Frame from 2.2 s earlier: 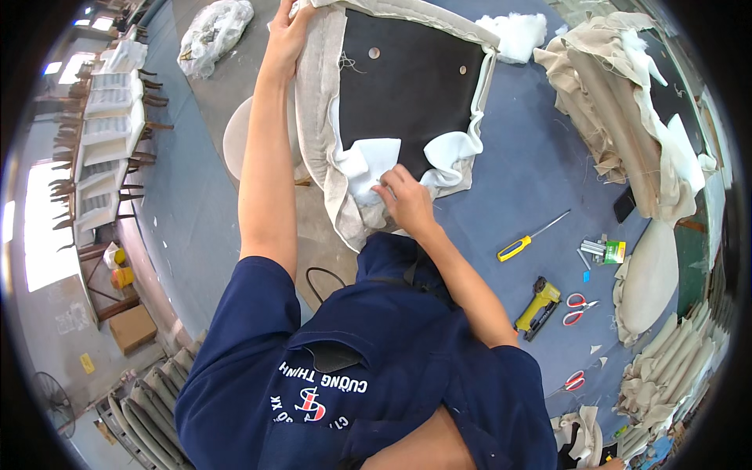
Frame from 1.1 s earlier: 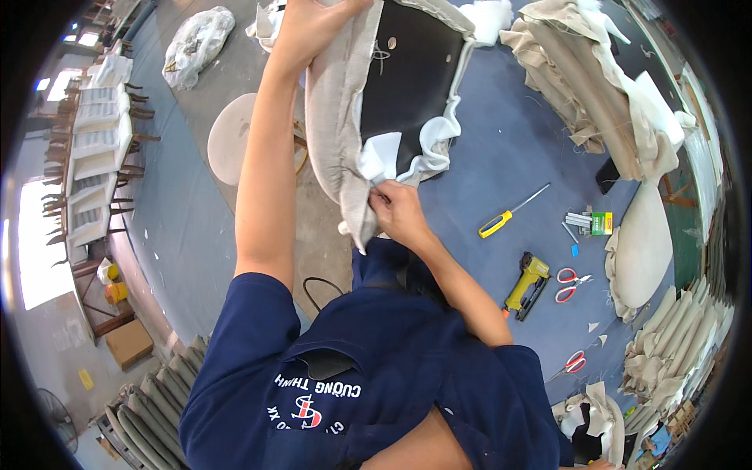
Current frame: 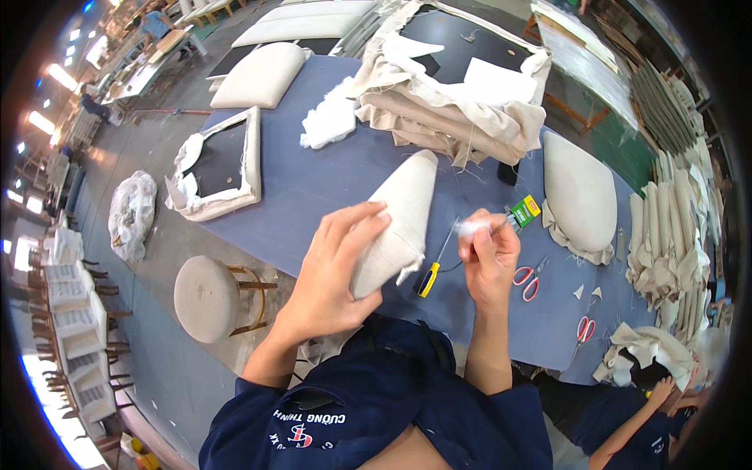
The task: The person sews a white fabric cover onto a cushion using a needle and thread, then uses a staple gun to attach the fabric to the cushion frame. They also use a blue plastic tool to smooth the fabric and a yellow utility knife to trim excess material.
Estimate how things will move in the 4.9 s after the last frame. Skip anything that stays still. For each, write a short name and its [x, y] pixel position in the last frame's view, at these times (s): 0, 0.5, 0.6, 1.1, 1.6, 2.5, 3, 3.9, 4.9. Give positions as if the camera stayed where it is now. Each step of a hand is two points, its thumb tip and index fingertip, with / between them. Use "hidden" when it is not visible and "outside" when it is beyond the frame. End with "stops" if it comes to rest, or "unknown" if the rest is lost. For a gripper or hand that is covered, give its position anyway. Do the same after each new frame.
beige fabric seat cushion with black backing: [394, 223] [415, 225] [396, 228] [364, 221] [373, 215] [349, 216] [347, 217] [334, 214] [349, 206]
small tuft of white stuffing: [469, 228] [461, 170] [456, 170] [482, 218] [423, 267] [356, 158] [353, 141] [358, 146] hidden
long metal upholstery needle: hidden hidden hidden [459, 277] [455, 267] [412, 113] [396, 114] [403, 156] [390, 155]
left hand: [369, 283]/[387, 215] [389, 266]/[415, 189] [390, 255]/[406, 178] [334, 203]/[332, 140] [330, 173]/[331, 126] [354, 217]/[352, 167] [352, 206]/[347, 151] [340, 135]/[327, 120] [367, 128]/[340, 105]
right hand: [479, 229]/[472, 231] [473, 168]/[463, 168] [466, 164]/[458, 165] [487, 217]/[483, 219] [432, 264]/[422, 265] [369, 151]/[367, 141] [358, 143]/[358, 131] [378, 147]/[379, 139] [374, 155]/[381, 139]

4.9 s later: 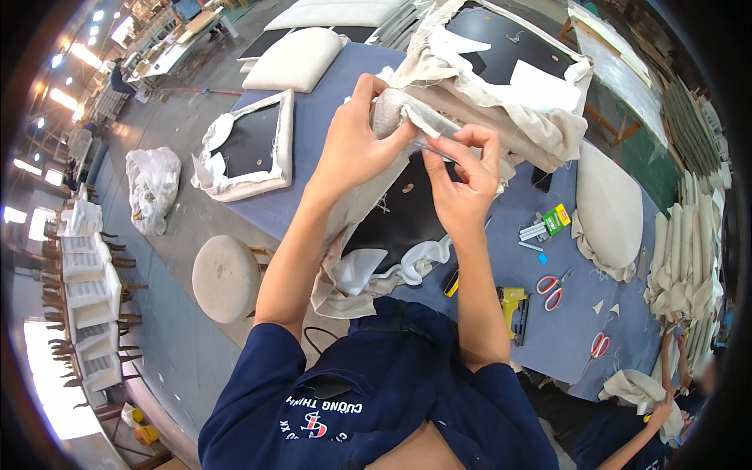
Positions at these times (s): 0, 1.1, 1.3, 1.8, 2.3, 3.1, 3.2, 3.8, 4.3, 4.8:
beige fabric seat cushion with black backing: [394, 202] [401, 201] [399, 204] [403, 206] [401, 206] [410, 221] [418, 226] [492, 240] [487, 233] [455, 227]
long metal upholstery needle: [439, 154] [440, 168] [442, 163] [448, 166] [452, 164] [474, 180] hidden hidden hidden hidden
left hand: [418, 124]/[390, 97] [425, 119]/[402, 99] [425, 119]/[407, 100] [431, 115]/[408, 95] [435, 115]/[414, 95] [461, 151]/[442, 119] [457, 182]/[446, 136] [467, 288]/[492, 228] [468, 309]/[489, 258] [462, 305]/[475, 254]
right hand: [422, 152]/[432, 136] [437, 186]/[435, 185] [439, 180]/[437, 180] [445, 189]/[448, 184] [447, 175]/[449, 171] [476, 186]/[476, 182] [483, 211]/[484, 205] [514, 298]/[523, 286] [522, 315]/[530, 294] [519, 304]/[520, 287]

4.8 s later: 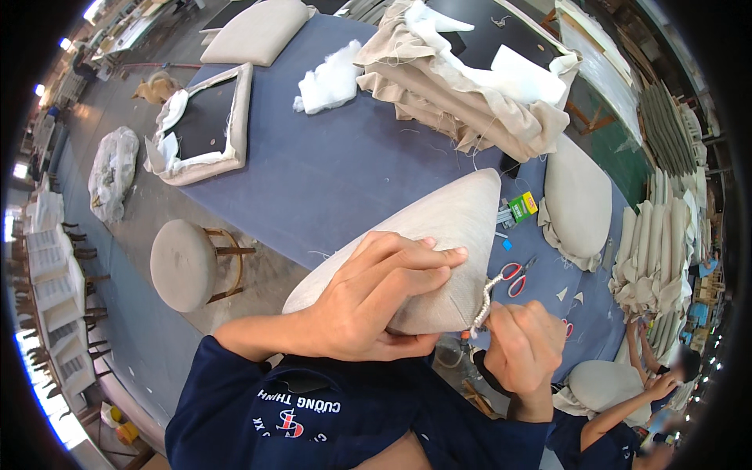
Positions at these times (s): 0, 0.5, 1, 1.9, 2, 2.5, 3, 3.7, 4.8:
beige fabric seat cushion with black backing: [423, 235] [410, 231] [419, 232] [414, 221] [421, 213] [438, 223] [443, 222] [442, 221] [378, 260]
long metal upholstery needle: hidden hidden hidden hidden hidden [500, 242] [512, 261] [511, 258] hidden
left hand: [428, 316]/[446, 274] [424, 317]/[438, 267] [433, 318]/[447, 270] [431, 305]/[450, 254] [433, 296]/[450, 241] [425, 316]/[450, 262] [437, 323]/[464, 270] [430, 314]/[460, 263] [343, 310]/[374, 264]
right hand: [489, 316]/[492, 303] [477, 307]/[483, 293] [495, 322]/[496, 300] [518, 307]/[528, 298] [537, 302]/[543, 294] [485, 285]/[487, 232] [494, 274]/[484, 239] [490, 273]/[482, 234] [414, 257]/[421, 221]

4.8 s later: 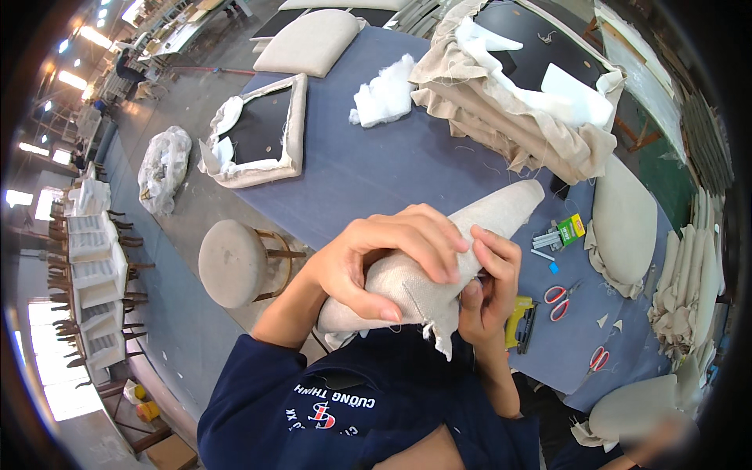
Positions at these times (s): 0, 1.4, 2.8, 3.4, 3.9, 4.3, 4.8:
beige fabric seat cushion with black backing: [429, 282] [411, 235] [417, 225] [416, 232] [402, 227] [393, 222] [382, 248]
left hand: [393, 327]/[425, 286] [450, 169]/[469, 129] [426, 187]/[455, 152] [428, 188]/[454, 157] [406, 208]/[442, 170] [378, 194]/[414, 167] [362, 131]/[379, 110]
right hand: [463, 280]/[471, 245] [470, 183]/[471, 170] [438, 203]/[449, 185] [442, 206]/[455, 189] [405, 224]/[418, 207] [374, 224]/[395, 198] [381, 142]/[389, 129]

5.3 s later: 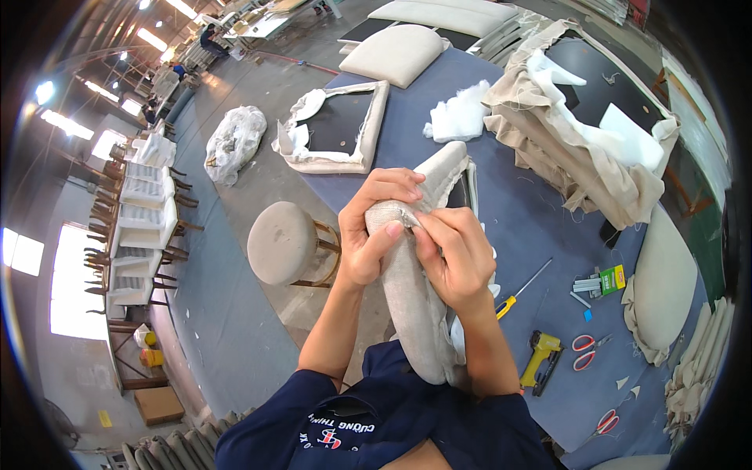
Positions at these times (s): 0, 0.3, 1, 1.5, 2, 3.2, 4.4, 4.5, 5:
beige fabric seat cushion with black backing: [423, 264] [415, 240] [421, 219] [421, 221] [422, 220] [421, 218] [430, 194] [431, 196] [409, 209]
left hand: [400, 228]/[414, 201] [399, 218]/[416, 192] [406, 207]/[424, 180] [407, 210]/[425, 183] [407, 207]/[421, 175] [404, 204]/[416, 176] [392, 214]/[404, 192] [388, 219]/[401, 198] [340, 253]/[346, 247]
right hand: [415, 227]/[423, 215] [417, 219]/[425, 205] [418, 203]/[429, 188] [423, 206]/[431, 188] [420, 196]/[429, 180] [424, 203]/[434, 187] [402, 226]/[410, 212] [399, 232]/[406, 217] [361, 265]/[364, 245]

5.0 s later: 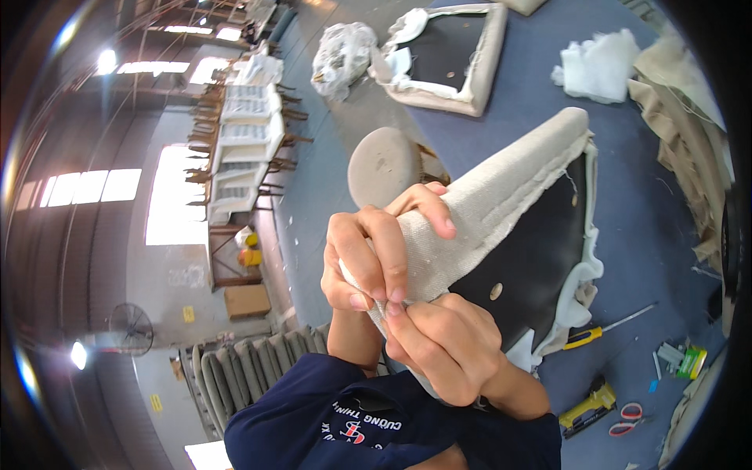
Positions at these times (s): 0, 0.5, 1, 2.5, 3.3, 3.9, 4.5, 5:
beige fabric seat cushion with black backing: [488, 253] [469, 261] [466, 258] stops
left hand: [358, 311]/[370, 301] [354, 332]/[370, 298] [364, 328]/[380, 306] [371, 327]/[403, 291] [391, 316]/[398, 296] [379, 322]/[398, 299] [373, 322]/[392, 300] [360, 278]/[387, 219]
right hand: [390, 322]/[392, 308] [379, 348]/[384, 325] [373, 351]/[403, 323] [410, 331]/[401, 321] [392, 333]/[426, 283] [398, 328]/[405, 313] [396, 324]/[401, 316] [397, 313]/[399, 302]

